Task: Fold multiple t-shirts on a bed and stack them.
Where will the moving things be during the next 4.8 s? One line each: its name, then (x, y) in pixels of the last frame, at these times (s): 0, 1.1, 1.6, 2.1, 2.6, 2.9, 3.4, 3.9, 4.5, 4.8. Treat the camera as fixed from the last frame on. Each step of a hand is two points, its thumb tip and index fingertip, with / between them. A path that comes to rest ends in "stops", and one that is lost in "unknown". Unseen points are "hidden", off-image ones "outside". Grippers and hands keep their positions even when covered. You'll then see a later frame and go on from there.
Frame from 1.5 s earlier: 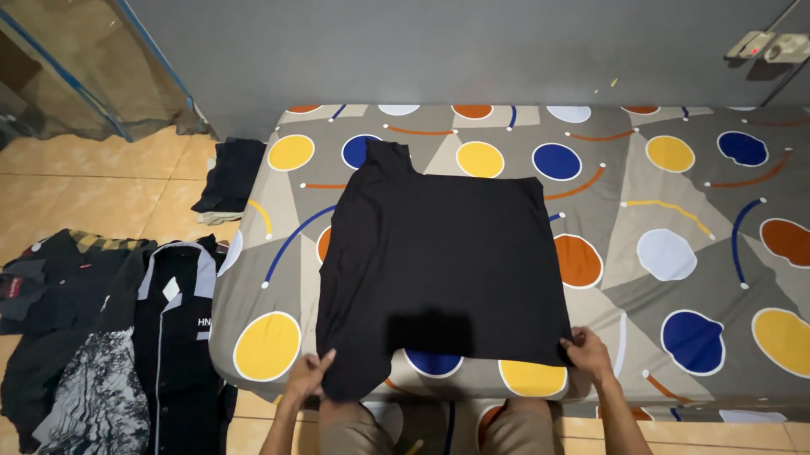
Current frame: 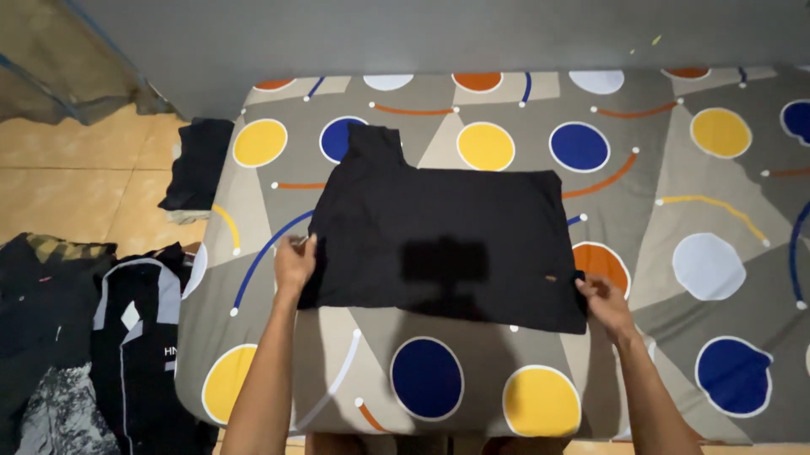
left hand: (314, 237)/(296, 239) (288, 285)/(282, 292) (305, 303)/(295, 311) (324, 276)/(316, 266) (323, 256)/(311, 229) (328, 238)/(314, 222) (341, 224)/(325, 205) (329, 211)/(322, 193) (304, 274)/(315, 264) (324, 258)/(306, 256)
right hand: (579, 281)/(581, 282) (584, 315)/(581, 309) (575, 313)/(580, 321) (484, 274)/(493, 250) (345, 264)/(345, 253) (386, 224)/(389, 227) (374, 232)/(378, 221) (371, 222)/(373, 212) (366, 275)/(359, 267) (367, 270)/(366, 262)

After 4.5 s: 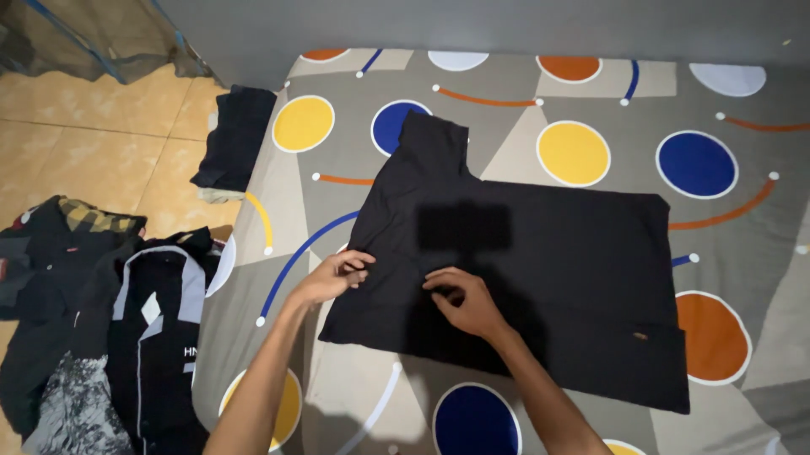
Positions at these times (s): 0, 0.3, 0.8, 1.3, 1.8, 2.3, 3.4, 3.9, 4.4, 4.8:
black t-shirt with white and pink letters: (506, 276) (506, 276) (506, 276) (506, 276) (509, 252) (502, 258) (506, 311) (499, 308) (508, 315) (508, 315)
left hand: (362, 280)/(375, 271) (385, 263)/(365, 258) (376, 260)/(377, 257) (405, 183)/(402, 171) (426, 152)/(392, 136) (419, 145)/(408, 141) (353, 300)/(374, 298) (373, 228)/(364, 215) (401, 226)/(395, 202) (393, 266)/(379, 229)
right hand: (434, 297)/(427, 287) (434, 288)/(435, 280) (439, 286)/(440, 278) (562, 229)/(569, 212) (622, 227)/(619, 206) (622, 225)/(627, 217) (658, 320)/(648, 306) (643, 269)/(650, 251) (603, 272)/(620, 237) (581, 293)/(605, 259)

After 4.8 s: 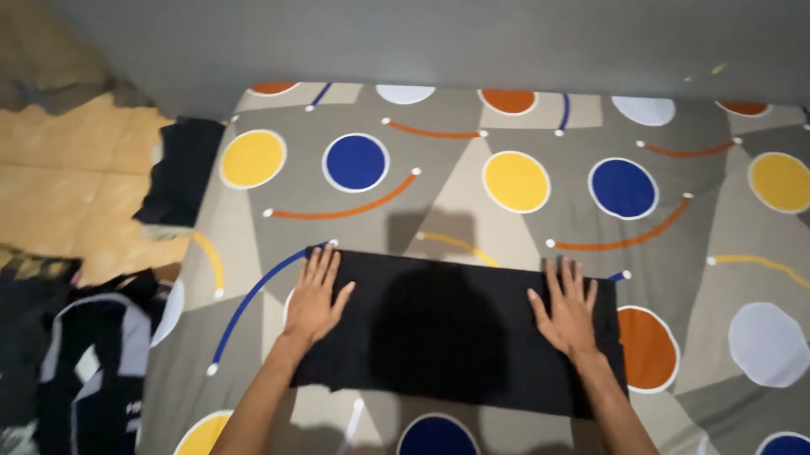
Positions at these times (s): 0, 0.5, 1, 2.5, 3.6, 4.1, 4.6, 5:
black t-shirt with white and pink letters: (456, 331) (456, 331) (456, 331) (456, 331) (450, 315) (451, 326) (428, 322) (421, 319)
left hand: (351, 285)/(334, 249) (364, 385)/(347, 336) (342, 383)/(351, 359) (363, 278)/(348, 248) (497, 318)/(491, 283) (568, 332)/(568, 297) (486, 287)/(505, 292) (493, 285)/(510, 284)
right hand: (532, 294)/(550, 260) (379, 335)/(362, 320) (404, 361)/(395, 354) (394, 293)/(402, 260) (613, 316)/(632, 331) (606, 321)/(616, 308) (542, 347)/(543, 326) (513, 378)/(521, 342)

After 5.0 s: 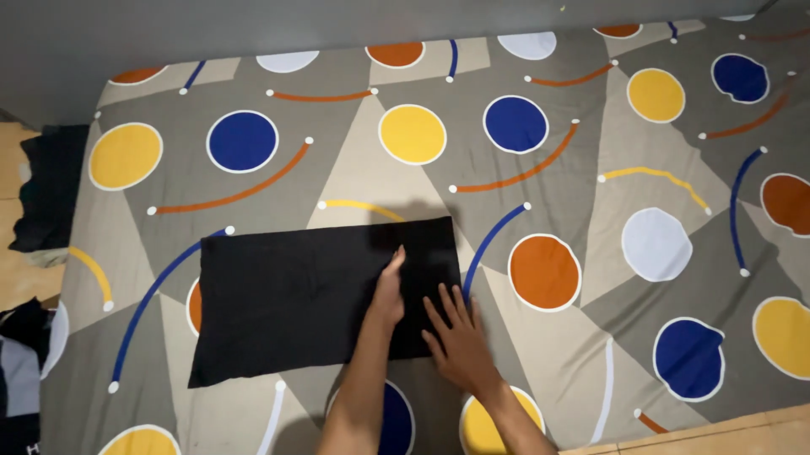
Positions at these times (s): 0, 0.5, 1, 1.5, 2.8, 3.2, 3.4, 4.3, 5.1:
black t-shirt with white and pink letters: (329, 297) (329, 297) (328, 296) (302, 294) (258, 294) (258, 294) (258, 294) (267, 304) (298, 405)
left hand: (399, 248)/(416, 245) (418, 258)/(410, 230) (412, 269)/(399, 238) (360, 253)/(384, 240) (205, 311)/(180, 292) (255, 271)/(241, 241) (251, 269)/(228, 238) (259, 301)/(222, 285) (235, 351)/(241, 347)
right hand: (425, 333)/(427, 298) (424, 270)/(435, 237) (446, 272)/(459, 248) (380, 285)/(383, 264) (286, 313)/(286, 276) (260, 277)/(259, 241) (260, 278)/(260, 240) (302, 270)/(314, 250) (360, 392)/(378, 370)

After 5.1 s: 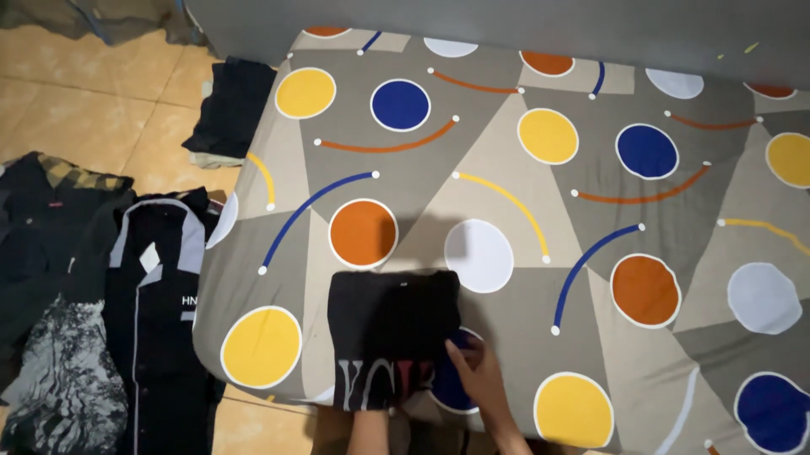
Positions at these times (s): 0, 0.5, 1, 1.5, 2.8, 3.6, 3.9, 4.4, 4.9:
black t-shirt with white and pink letters: (392, 339) (461, 278) (463, 287) (463, 287) (463, 284) (618, 203) (653, 172) (647, 191) (667, 191)
left hand: (357, 276)/(355, 277) (395, 268)/(406, 281) (455, 282)/(440, 253) (407, 260)/(387, 232) (412, 269)/(390, 276) (559, 187)/(558, 172) (595, 186)/(578, 178) (582, 201)/(563, 179) (638, 192)/(625, 156)
right hand: (450, 346)/(465, 337) (512, 294)/(536, 272) (470, 284)/(487, 257) (525, 277)/(544, 260) (522, 280)/(531, 283) (677, 202)/(692, 187) (696, 197)/(711, 191) (695, 229)/(718, 218) (650, 204)/(678, 181)

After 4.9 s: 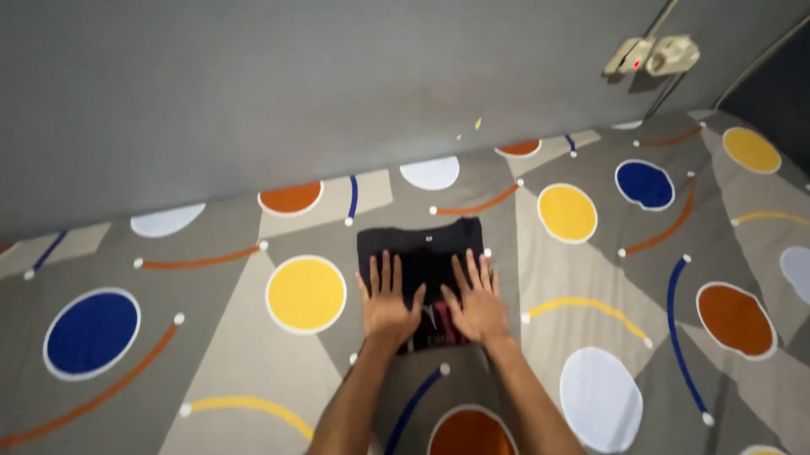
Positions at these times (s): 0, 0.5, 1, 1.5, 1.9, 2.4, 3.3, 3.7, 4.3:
left hand: (424, 288)/(395, 256) (426, 293)/(397, 259) (320, 392)/(294, 365) outside outside outside outside outside unknown
right hand: (445, 290)/(457, 256) (444, 289)/(458, 255) (375, 351)/(371, 317) outside outside outside outside unknown

